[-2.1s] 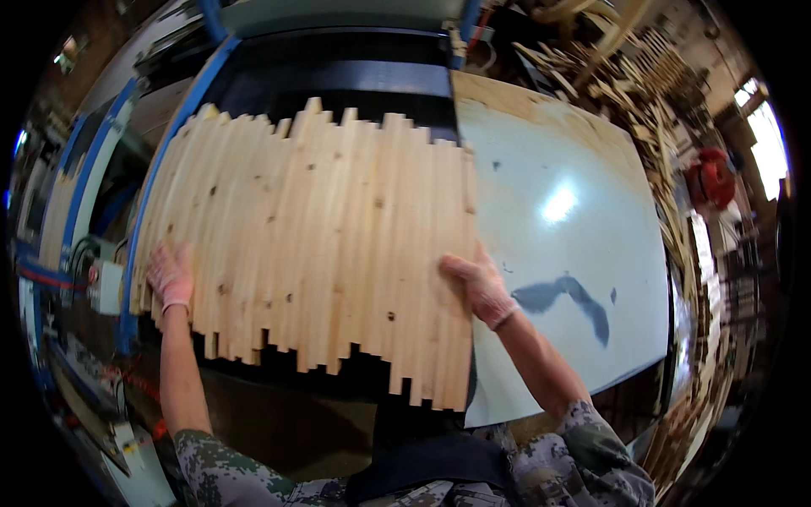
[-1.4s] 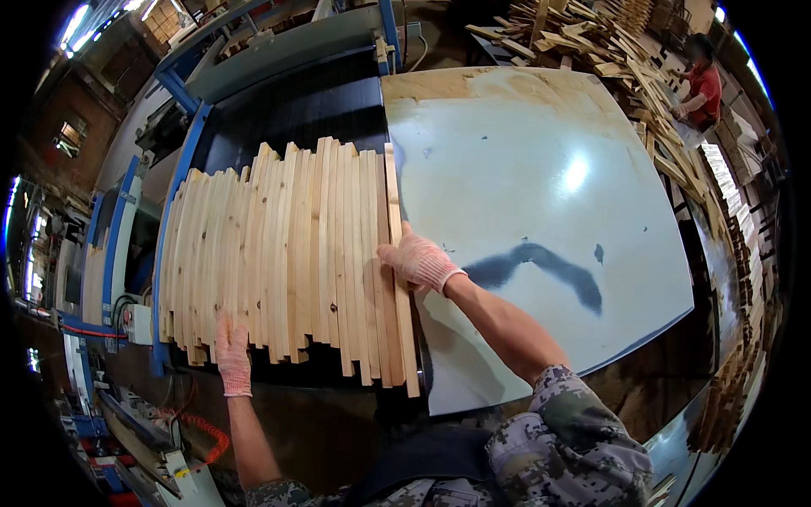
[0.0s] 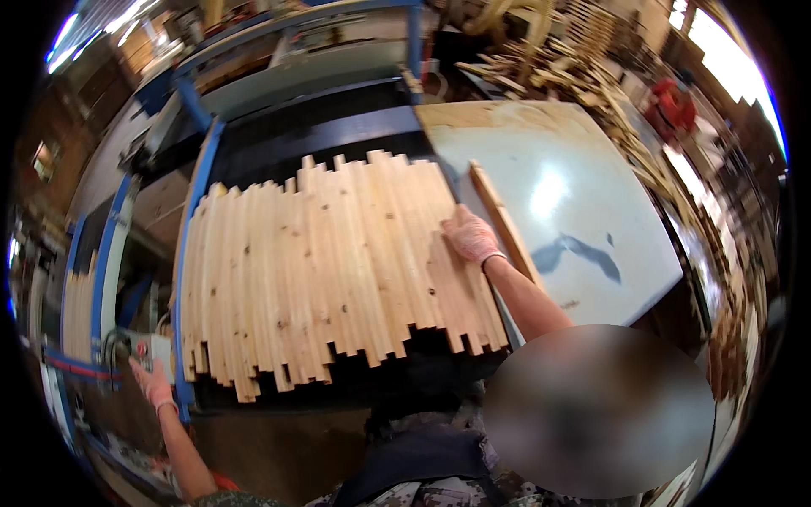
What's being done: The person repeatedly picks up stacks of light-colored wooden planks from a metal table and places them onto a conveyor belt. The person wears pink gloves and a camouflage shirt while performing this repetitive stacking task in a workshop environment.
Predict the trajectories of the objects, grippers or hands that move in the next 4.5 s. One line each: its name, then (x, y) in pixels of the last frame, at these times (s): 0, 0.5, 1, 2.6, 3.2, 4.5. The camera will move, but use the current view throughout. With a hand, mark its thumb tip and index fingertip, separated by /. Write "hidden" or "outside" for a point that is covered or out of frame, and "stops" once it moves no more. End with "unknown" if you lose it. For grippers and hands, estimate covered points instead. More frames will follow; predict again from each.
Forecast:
single tan wooden plank: (509, 234) (505, 247) (504, 237) (487, 284) (487, 284) hidden
left hand: (154, 363)/(129, 359) (144, 360)/(122, 349) (154, 373)/(132, 359) (535, 409)/(534, 406) (604, 354)/(599, 353) (690, 286)/(684, 286)
right hand: (444, 223)/(458, 217) (506, 255)/(521, 240) (507, 258)/(511, 251) (490, 450)/(483, 453) (545, 428)/(544, 429) (679, 304)/(676, 306)

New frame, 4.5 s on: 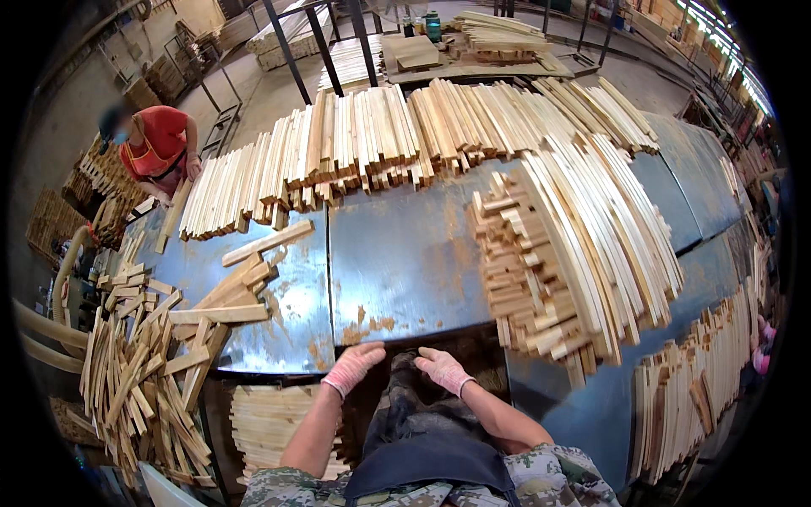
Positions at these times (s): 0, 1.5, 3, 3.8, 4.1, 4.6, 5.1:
pair of yellowish wooden planks: (314, 137) (315, 120) (419, 109) (481, 278) (463, 287) (435, 306) (250, 386)
single pale wooden plank: hidden (373, 142) (449, 172) (550, 261) (557, 257) (554, 264) hidden
left hand: (383, 353)/(383, 347) (337, 188)/(328, 188) (406, 214)/(418, 212) (432, 320)/(437, 299) (420, 325)/(426, 305) (405, 339)/(414, 327) (350, 394)/(314, 379)
right hand: (417, 360)/(422, 346) (374, 180)/(385, 161) (453, 246)/(450, 234) (563, 352)/(564, 321) (581, 347)/(592, 321) (582, 350)/(609, 314) (438, 381)/(420, 356)

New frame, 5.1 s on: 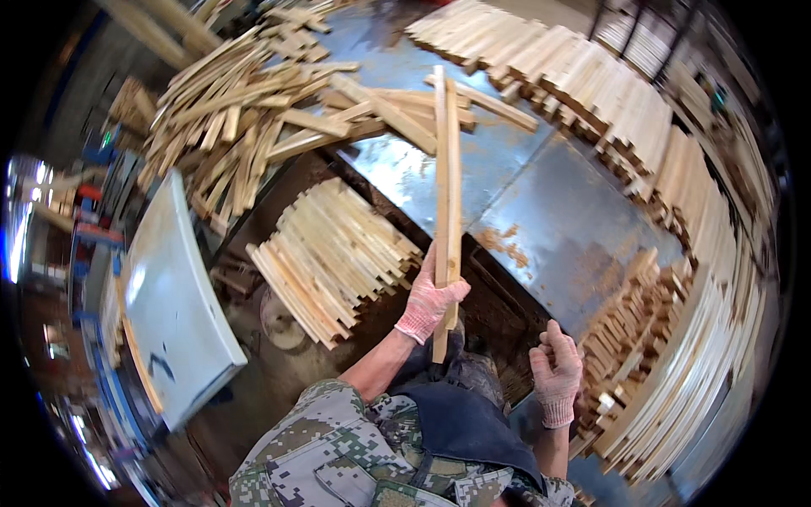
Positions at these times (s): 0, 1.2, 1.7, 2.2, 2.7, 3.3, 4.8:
pair of yellowish wooden planks: (447, 209) (298, 301) (294, 306) hidden hidden hidden hidden
batch of pale wooden planks: hidden hidden (608, 101) (608, 101) (619, 120) (613, 121) (584, 171)
left hand: (465, 287)/(445, 243) (330, 312)/(312, 294) (328, 306)/(321, 298) (433, 248)/(427, 256) (574, 129)/(552, 110) (581, 124)/(554, 100) (557, 130)/(545, 139)
right hand: (538, 351)/(553, 321) (433, 299)/(442, 284) (450, 301)/(459, 286) (570, 233)/(584, 234) (643, 187)/(663, 193) (648, 165)/(653, 181) (630, 200)/(622, 205)

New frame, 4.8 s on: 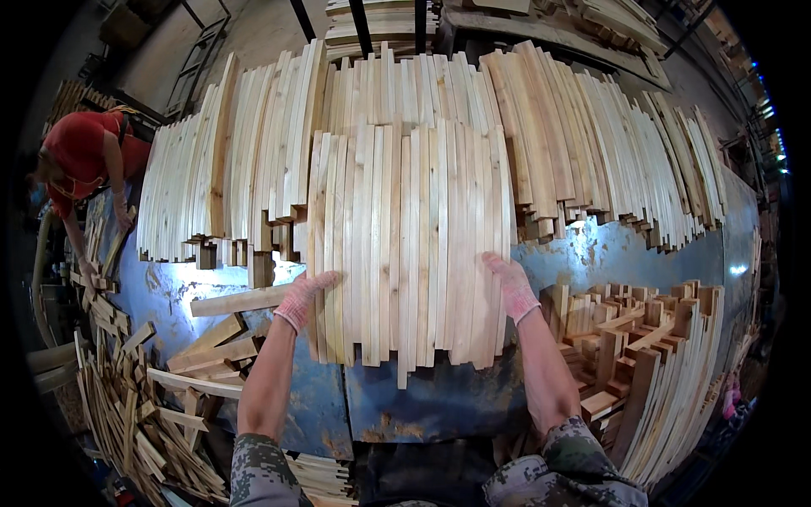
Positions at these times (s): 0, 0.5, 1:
batch of pale wooden planks: (408, 243) (408, 329) (318, 393)
left hand: (332, 272)/(333, 271) (336, 386)/(336, 367) outside/(278, 487)
right hand: (487, 254)/(482, 258) (494, 351)/(486, 345) (420, 441)/(436, 439)

